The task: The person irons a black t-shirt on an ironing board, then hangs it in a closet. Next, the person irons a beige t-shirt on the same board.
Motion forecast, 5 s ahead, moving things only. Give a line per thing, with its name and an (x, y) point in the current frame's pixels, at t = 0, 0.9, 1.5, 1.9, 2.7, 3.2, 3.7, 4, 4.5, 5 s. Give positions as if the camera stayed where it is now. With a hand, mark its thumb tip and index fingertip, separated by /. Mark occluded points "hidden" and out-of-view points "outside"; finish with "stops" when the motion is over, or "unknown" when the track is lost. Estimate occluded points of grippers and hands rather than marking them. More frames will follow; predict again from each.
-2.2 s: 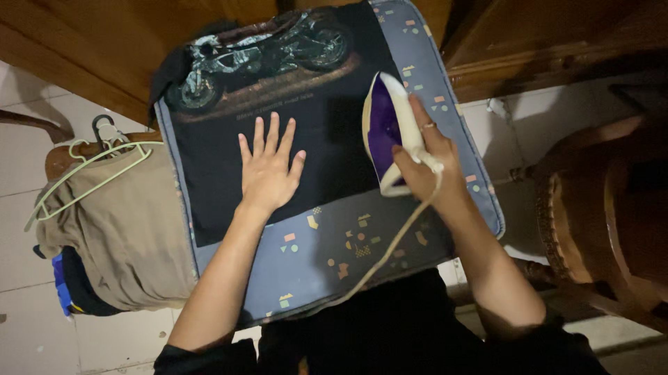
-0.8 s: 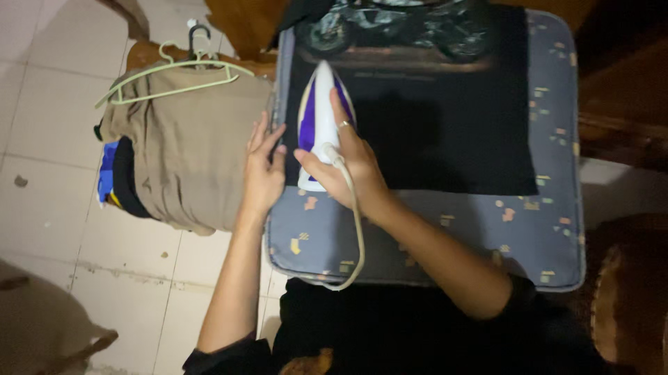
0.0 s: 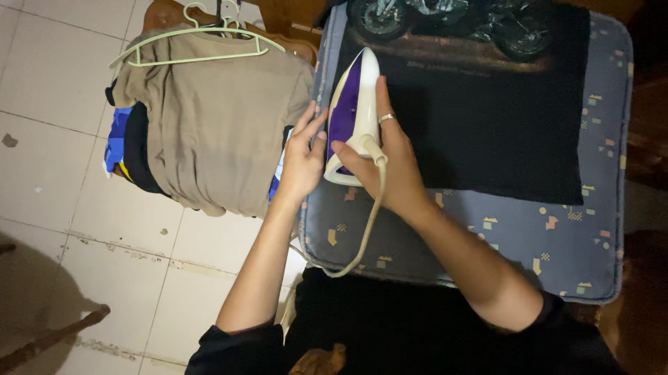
white and purple iron: (354, 118) (365, 124) (397, 131) (419, 129) (459, 112) (498, 122) (501, 124) (522, 127) (554, 134) (566, 153)
left hand: (322, 134)/(327, 110) (322, 135)/(328, 110) (323, 132)/(330, 104) (381, 103)/(386, 73) (398, 124)/(392, 74) (398, 124)/(393, 72) (435, 128)/(450, 86) (448, 135)/(457, 90) (451, 138)/(456, 91) (456, 129)/(460, 90)
right hand: (339, 152)/(385, 79) (348, 156)/(397, 86) (383, 161)/(431, 93) (404, 160)/(457, 92) (441, 141)/(500, 76) (480, 148)/(545, 86) (485, 149)/(546, 85) (504, 152)/(575, 92) (531, 155)/(606, 109) (549, 173)/(622, 129)

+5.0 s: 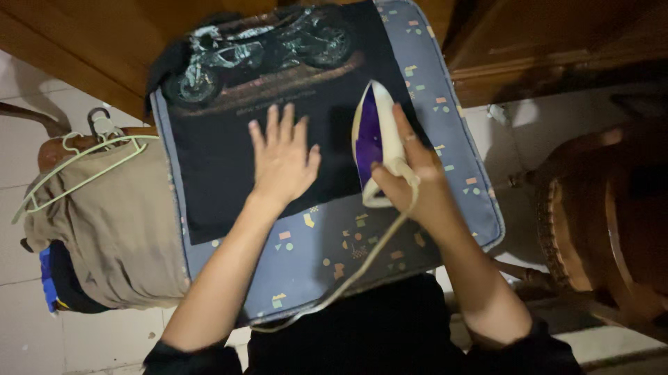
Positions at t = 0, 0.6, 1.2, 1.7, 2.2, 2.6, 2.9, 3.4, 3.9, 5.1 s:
white and purple iron: (379, 144) (391, 121) (413, 131) (421, 129) (462, 131) (488, 120) stops
black motorcycle-print t-shirt: (287, 112) (287, 112) (287, 112) (287, 112) (297, 126) (323, 134) (325, 134) (326, 160) (322, 161) (331, 165)
left hand: (315, 150)/(302, 117) (361, 147)/(354, 107) (365, 149)/(355, 110) (366, 150)/(356, 112) (364, 173)/(354, 132) (377, 199)/(369, 158) (308, 126)/(289, 95) (302, 197)/(279, 163) (296, 149)/(270, 119) (282, 89)/(256, 60)
right hand: (377, 165)/(401, 108) (392, 142)/(420, 85) (415, 153)/(442, 96) (424, 151)/(452, 93) (474, 153)/(492, 92) (562, 123)/(583, 71) (345, 89)/(351, 48) (356, 177)/(373, 133) (343, 117)/(359, 76) (330, 90)/(347, 51)

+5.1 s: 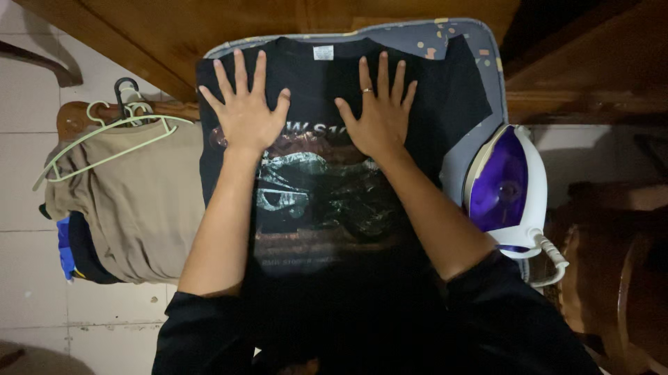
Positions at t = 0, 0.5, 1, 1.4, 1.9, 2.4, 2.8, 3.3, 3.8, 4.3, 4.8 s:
black motorcycle-print t-shirt: (329, 182) (330, 181) (329, 191) (338, 172) stops
light green plastic hanger: (111, 141) (111, 141) (111, 141) (111, 141) (111, 141) (111, 141) (96, 147) (74, 141) (204, 46) (377, 28) (399, 12)
left hand: (284, 94)/(259, 56) (270, 90)/(239, 54) (279, 130)/(248, 99) (261, 126)/(229, 98) (199, 152)/(187, 147) (190, 132)/(160, 126) (168, 127)/(152, 122) (148, 138)/(135, 126) (244, 90)/(211, 55) (266, 59)/(261, 51) (273, 69)/(262, 64)
right hand: (339, 103)/(365, 60) (340, 102)/(365, 60) (333, 105)/(356, 61) (329, 108)/(351, 64) (220, 160)/(206, 116) (154, 143)/(147, 115) (149, 137)/(142, 105) (147, 123)/(143, 96) (311, 35)/(291, 22) (475, 8)/(463, 15) (501, 13)/outside

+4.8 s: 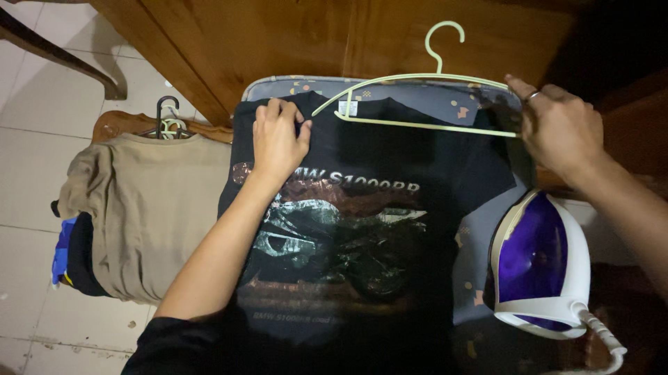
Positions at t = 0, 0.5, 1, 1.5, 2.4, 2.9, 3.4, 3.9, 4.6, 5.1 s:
black motorcycle-print t-shirt: (350, 224) (347, 220) (345, 224) (335, 229) (344, 232) (340, 228) (337, 231) (333, 235) (342, 230) (343, 189)
light green plastic hanger: (433, 99) (411, 101) (361, 114) (359, 123) (340, 129) (328, 128) (303, 117) (297, 119) (333, 113) outside
left hand: (308, 125)/(299, 120) (302, 113)/(298, 111) (322, 103)/(319, 101) (308, 124)/(300, 109) (332, 125)/(316, 110) (317, 127)/(299, 115) (285, 131)/(265, 120) (298, 129)/(268, 121) (346, 118)/(312, 104) outside
right hand: (528, 110)/(511, 81) (499, 106)/(484, 85) (437, 109)/(424, 92) (443, 122)/(425, 105) (384, 116)/(368, 113) (383, 120)/(388, 116) (440, 123)/(428, 113) (442, 145)/(416, 133) (414, 125)/(412, 91) outside

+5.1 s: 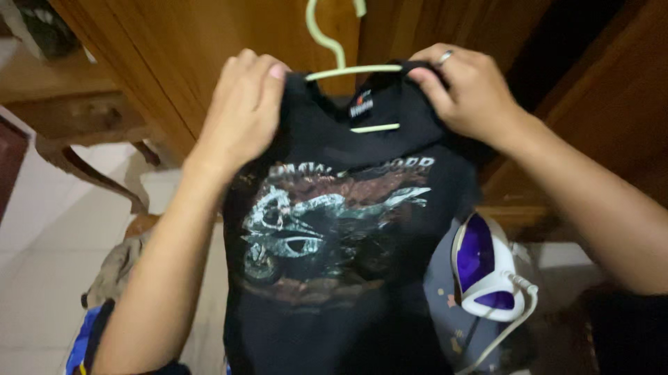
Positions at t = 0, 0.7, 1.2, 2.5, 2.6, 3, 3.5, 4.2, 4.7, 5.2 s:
black motorcycle-print t-shirt: (336, 219) hidden outside outside outside outside outside outside outside outside
light green plastic hanger: (347, 81) outside outside outside outside hidden hidden outside outside hidden
left hand: (285, 71)/(281, 70) outside outside outside outside outside outside outside outside outside
right hand: (413, 74)/(415, 65) outside outside outside outside outside outside outside outside outside

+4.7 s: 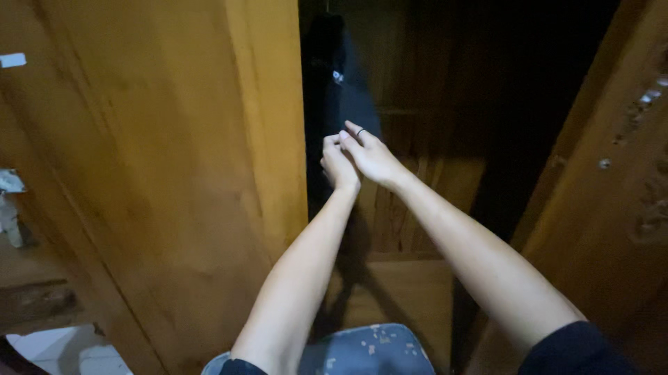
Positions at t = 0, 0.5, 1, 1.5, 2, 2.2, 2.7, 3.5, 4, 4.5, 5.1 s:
left hand: (342, 138)/(342, 140) (347, 157)/(344, 148) (270, 333)/(265, 314) outside outside outside outside outside outside outside outside
right hand: (343, 135)/(348, 123) (336, 161)/(337, 141) (236, 373)/(251, 313) outside outside outside outside outside outside outside outside

